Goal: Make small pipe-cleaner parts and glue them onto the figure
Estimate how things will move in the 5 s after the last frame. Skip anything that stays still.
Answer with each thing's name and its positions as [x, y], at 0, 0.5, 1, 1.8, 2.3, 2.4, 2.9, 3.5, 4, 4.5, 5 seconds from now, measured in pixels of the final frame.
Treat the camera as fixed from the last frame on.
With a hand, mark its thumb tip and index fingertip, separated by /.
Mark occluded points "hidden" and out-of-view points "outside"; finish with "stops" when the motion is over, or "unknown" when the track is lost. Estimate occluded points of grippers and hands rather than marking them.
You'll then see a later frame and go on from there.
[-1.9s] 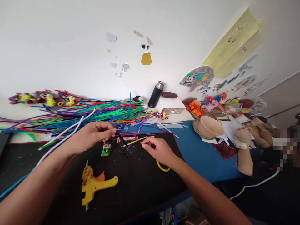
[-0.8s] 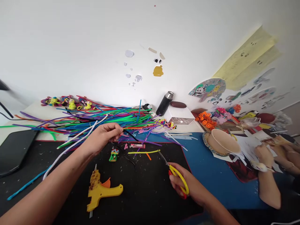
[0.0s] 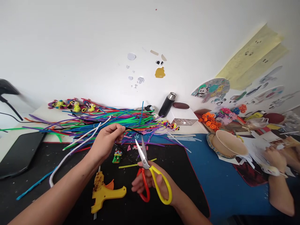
scissors with red and yellow handles: [149, 170] [133, 159] [133, 155] [135, 154] [135, 155] [136, 155] [138, 161] [164, 165] [173, 164] [178, 164] [178, 164]
short black pipe cleaner: [132, 131] [133, 130] [134, 131] [135, 132] [136, 133] [136, 133] [139, 141] [139, 143] [142, 147] [141, 153] [142, 153]
left hand: [126, 128]/[121, 135] [125, 127]/[122, 136] [130, 130]/[126, 139] [131, 132]/[128, 140] [132, 133]/[129, 141] [132, 133]/[129, 141] [140, 140]/[134, 146] [140, 139]/[132, 145] [143, 147]/[136, 152] [144, 156]/[138, 161] [144, 156]/[142, 155]
right hand: [157, 176]/[138, 166] [128, 156]/[126, 153] [127, 151]/[127, 152] [126, 150]/[128, 152] [123, 152]/[129, 154] [123, 153]/[130, 155] [130, 158]/[133, 157] [156, 165]/[158, 162] [169, 161]/[165, 157] [141, 155]/[141, 157] [142, 154]/[144, 158]

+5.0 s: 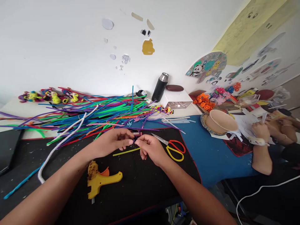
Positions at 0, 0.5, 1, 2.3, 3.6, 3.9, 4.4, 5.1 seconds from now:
short black pipe cleaner: [135, 140] [133, 144] [143, 145] [145, 153] [83, 153] [89, 151] [121, 124] [135, 112]
pink lighter: [136, 134] [136, 134] [136, 134] [136, 134] [131, 134] [129, 134] [135, 137] [141, 120]
left hand: [136, 142]/[134, 142] [136, 141]/[132, 145] [142, 142]/[139, 146] [141, 150]/[143, 153] [81, 155]/[79, 159] [87, 152]/[86, 156] [120, 123]/[116, 130] [135, 111]/[131, 116]
right hand: [134, 141]/[137, 144] [132, 144]/[135, 147] [156, 139]/[154, 144] [145, 154]/[146, 158] [132, 136]/[132, 135] [130, 136]/[131, 134] [130, 134]/[136, 135] [140, 111]/[135, 123]

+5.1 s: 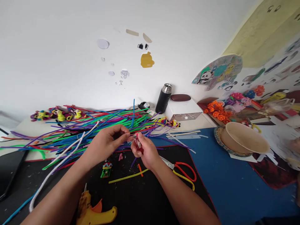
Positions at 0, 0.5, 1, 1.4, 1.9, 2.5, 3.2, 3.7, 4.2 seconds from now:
short black pipe cleaner: [132, 134] [130, 135] [136, 141] [137, 143] [138, 144] [139, 145] [137, 140] [136, 138] [140, 142]
pink lighter: [138, 143] [141, 153] [142, 156] [142, 151] [141, 151] [141, 150] [145, 148] [145, 147] [148, 146]
left hand: [131, 134]/[128, 138] [130, 135]/[126, 139] [137, 142]/[131, 145] [140, 144]/[132, 147] [141, 145]/[133, 148] [142, 146]/[135, 149] [136, 142]/[133, 143] [132, 141]/[133, 140] [133, 146]/[136, 144]
right hand: [138, 133]/[133, 145] [136, 142]/[137, 148] [136, 149]/[136, 159] [133, 145]/[140, 155] [132, 149]/[139, 158] [133, 147]/[139, 156] [135, 144]/[142, 154] [139, 145]/[139, 151] [147, 140]/[140, 147]

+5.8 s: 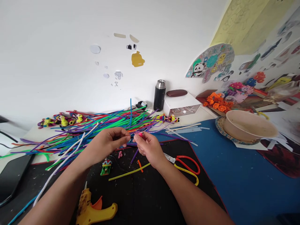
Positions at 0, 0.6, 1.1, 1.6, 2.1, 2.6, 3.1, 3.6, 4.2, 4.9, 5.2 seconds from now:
pink lighter: [141, 135] [136, 143] [136, 145] [137, 144] [136, 143] [137, 142] [137, 142] [136, 142] [139, 139] [142, 135] [144, 135]
right hand: [133, 134]/[136, 142] [127, 141]/[136, 152] [128, 144]/[137, 154] [128, 143]/[136, 152] [128, 144]/[136, 152] [129, 142]/[137, 151] [130, 142]/[137, 151] [130, 142]/[138, 151] [132, 136]/[135, 146] [133, 135]/[138, 139] [134, 135]/[139, 139]

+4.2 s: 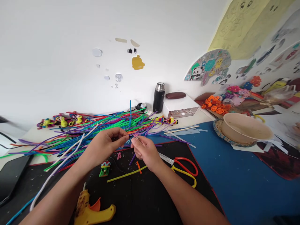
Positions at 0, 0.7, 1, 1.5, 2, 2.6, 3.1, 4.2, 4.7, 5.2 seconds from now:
short black pipe cleaner: [131, 136] [132, 137] [131, 138] [131, 136] [131, 137] [129, 135] [130, 137] [144, 148] hidden hidden
pink lighter: [138, 140] [142, 137] [143, 136] [142, 137] [140, 139] [140, 138] [139, 139] [154, 128] [157, 127] [156, 127]
left hand: [132, 137]/[128, 141] [132, 138]/[128, 143] [130, 140]/[130, 139] [129, 136]/[127, 140] [130, 136]/[128, 141] [128, 134]/[128, 138] [129, 136]/[128, 140] [142, 149]/[140, 153] [149, 149]/[147, 153] [147, 148]/[146, 152]
right hand: [131, 138]/[134, 147] [132, 136]/[137, 140] [133, 136]/[138, 141] [133, 137]/[134, 142] [130, 140]/[133, 143] [131, 139]/[134, 142] [129, 141]/[133, 145] [145, 127]/[145, 131] [147, 124]/[148, 129] [147, 124]/[147, 129]

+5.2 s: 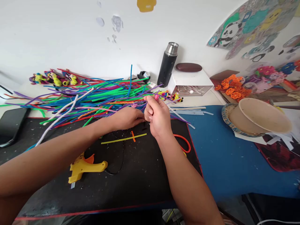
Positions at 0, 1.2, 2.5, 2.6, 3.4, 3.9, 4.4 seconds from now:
short black pipe cleaner: hidden [141, 118] [124, 112] [125, 113] [122, 111] [119, 105] [118, 104]
pink lighter: [157, 98] [158, 97] [138, 108] [138, 109] [135, 108] [152, 102] [143, 106]
left hand: [144, 121]/[142, 124] [138, 119]/[137, 121] [124, 112]/[121, 114] [123, 113]/[120, 116] [121, 110]/[116, 115] [118, 107]/[112, 112] [117, 104]/[112, 109]
right hand: [146, 93]/[145, 99] [147, 91]/[146, 99] [125, 106]/[129, 112] [125, 105]/[130, 111] [124, 105]/[129, 112] [158, 85]/[146, 102] [141, 93]/[141, 112]

